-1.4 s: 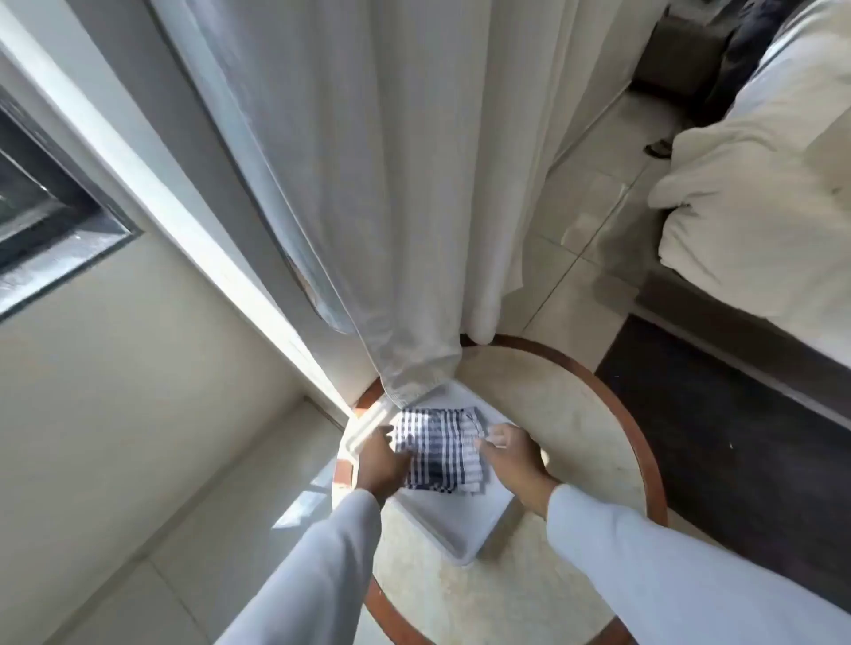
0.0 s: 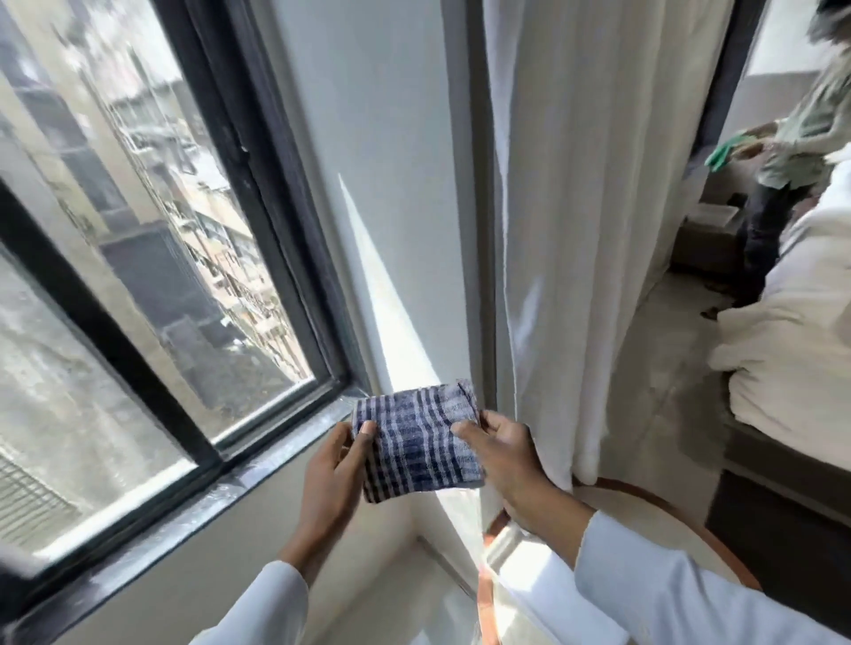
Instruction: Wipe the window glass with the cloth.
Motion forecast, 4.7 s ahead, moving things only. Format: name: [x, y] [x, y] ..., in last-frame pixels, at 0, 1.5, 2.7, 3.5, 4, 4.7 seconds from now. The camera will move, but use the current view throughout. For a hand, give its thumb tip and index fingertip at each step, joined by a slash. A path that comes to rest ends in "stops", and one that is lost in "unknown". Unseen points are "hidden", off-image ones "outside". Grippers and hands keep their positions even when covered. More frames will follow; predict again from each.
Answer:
blue and white checked cloth: [418, 442] outside outside outside [100, 65] [21, 56]
left hand: [373, 428]/[373, 456] outside outside outside [1, 138]/outside [7, 149]/outside
right hand: [454, 429]/[452, 426] outside outside outside [93, 112]/[84, 46] [30, 117]/outside

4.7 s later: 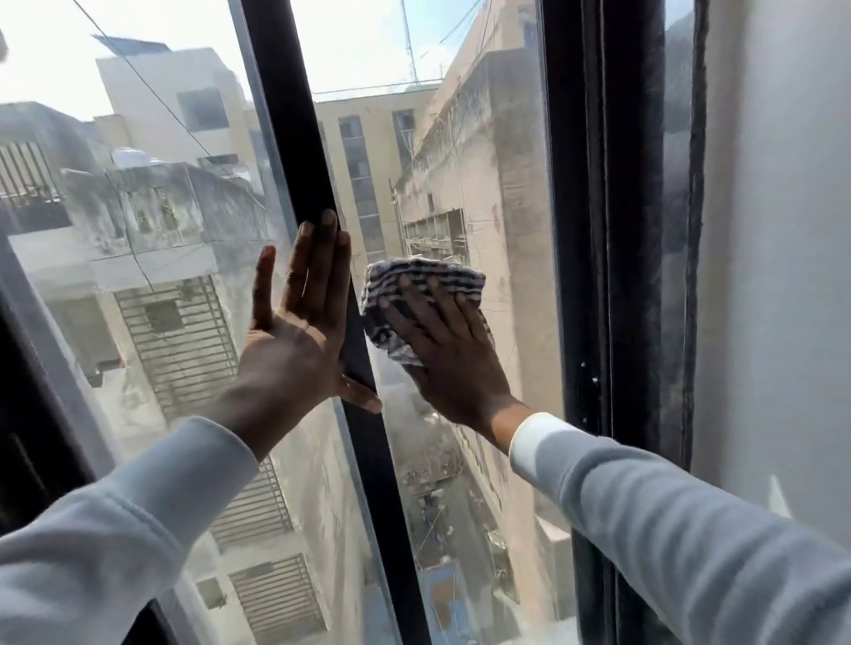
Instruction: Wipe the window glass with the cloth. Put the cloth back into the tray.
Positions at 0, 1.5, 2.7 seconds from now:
blue and white checked cloth: [420, 301] [531, 462] outside
left hand: [392, 411]/[333, 238] [495, 321]/[516, 369] outside
right hand: [407, 352]/[393, 295] [596, 363]/[526, 389] outside

